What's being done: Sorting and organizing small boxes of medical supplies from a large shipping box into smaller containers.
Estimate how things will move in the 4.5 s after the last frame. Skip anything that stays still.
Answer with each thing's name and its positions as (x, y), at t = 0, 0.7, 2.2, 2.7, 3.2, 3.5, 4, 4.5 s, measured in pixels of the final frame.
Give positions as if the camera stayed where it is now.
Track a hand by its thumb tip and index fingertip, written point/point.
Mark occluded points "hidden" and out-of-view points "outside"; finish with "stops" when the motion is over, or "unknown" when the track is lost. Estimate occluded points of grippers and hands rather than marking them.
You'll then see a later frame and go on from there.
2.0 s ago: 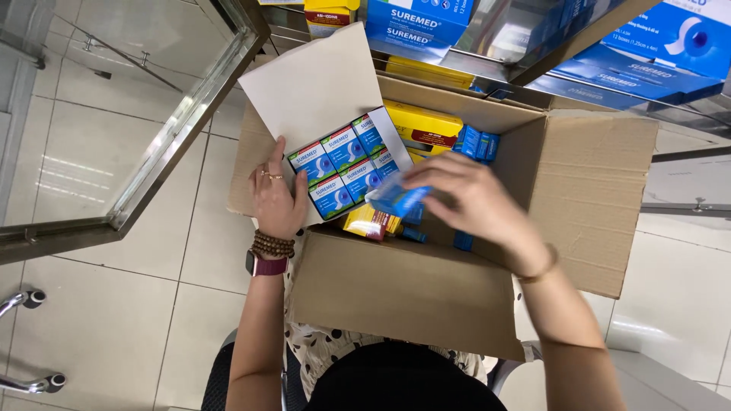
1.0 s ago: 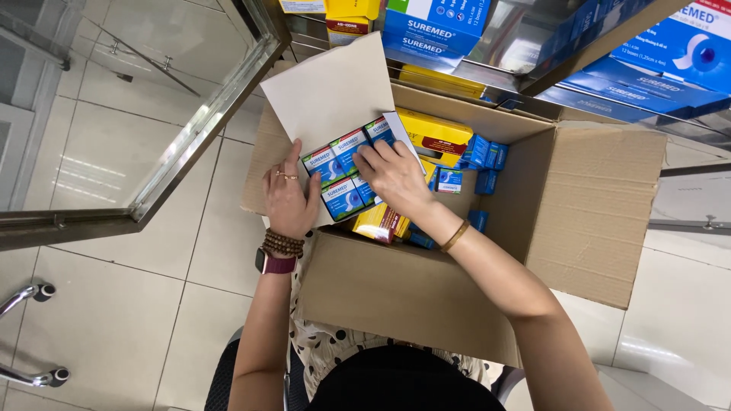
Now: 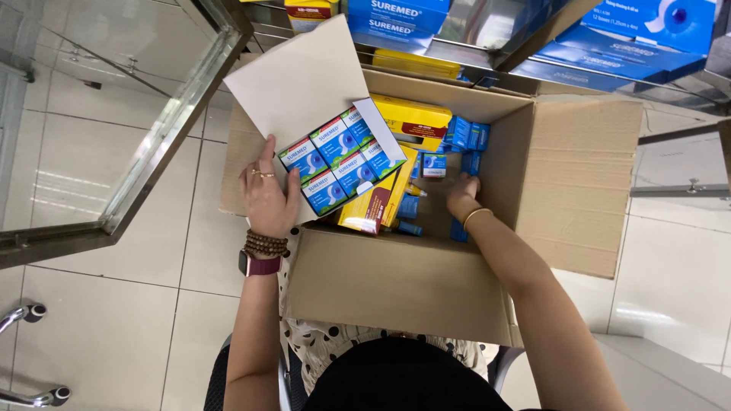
small blue Suremed tape box: (468, 190) (349, 191) (346, 182) (355, 176) stops
right hand: (454, 199)/(455, 191) (363, 208)/(362, 190) (333, 223)/(350, 191) (351, 183)/(367, 181) (404, 213)/(410, 189) (414, 205)/(416, 206) (417, 204)/(420, 207) (428, 219)/(436, 210)

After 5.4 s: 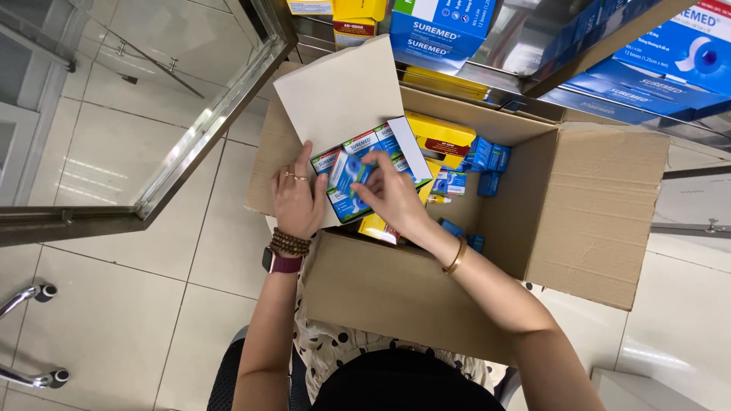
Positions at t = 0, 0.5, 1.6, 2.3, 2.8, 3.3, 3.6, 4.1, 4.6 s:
small blue Suremed tape box: (451, 228) (451, 228) (451, 228) (451, 228) (451, 228) (451, 243) (452, 245) (406, 201) (376, 187)
right hand: (354, 188)/(365, 165) (358, 197)/(347, 171) (352, 194)/(333, 162) (347, 196)/(342, 158) (459, 226)/(459, 218) (449, 237)/(440, 230) (450, 237)/(448, 236) (428, 232)/(411, 218) (386, 208)/(371, 173)

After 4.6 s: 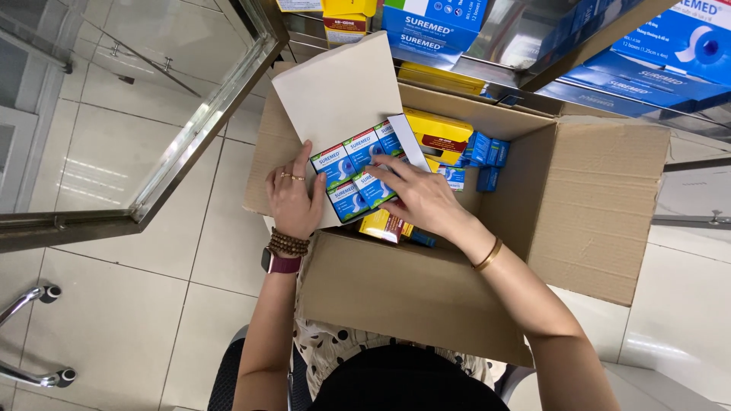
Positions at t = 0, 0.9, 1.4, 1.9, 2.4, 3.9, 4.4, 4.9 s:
small blue Suremed tape box: (372, 188) (346, 201) (347, 202) hidden hidden hidden hidden hidden
left hand: (322, 175)/(307, 144) (320, 173)/(306, 143) (296, 174)/(269, 148) (328, 183)/(298, 145) (334, 187)/(279, 139) (355, 228)/(356, 202) (352, 225)/(354, 202) (350, 218)/(352, 198)
right hand: (384, 208)/(368, 173) (361, 233)/(352, 210) (405, 161)/(413, 145) (392, 170)/(406, 142) (389, 213)/(388, 208) (428, 176)/(431, 169) (418, 197)/(418, 179) (392, 214)/(380, 204)

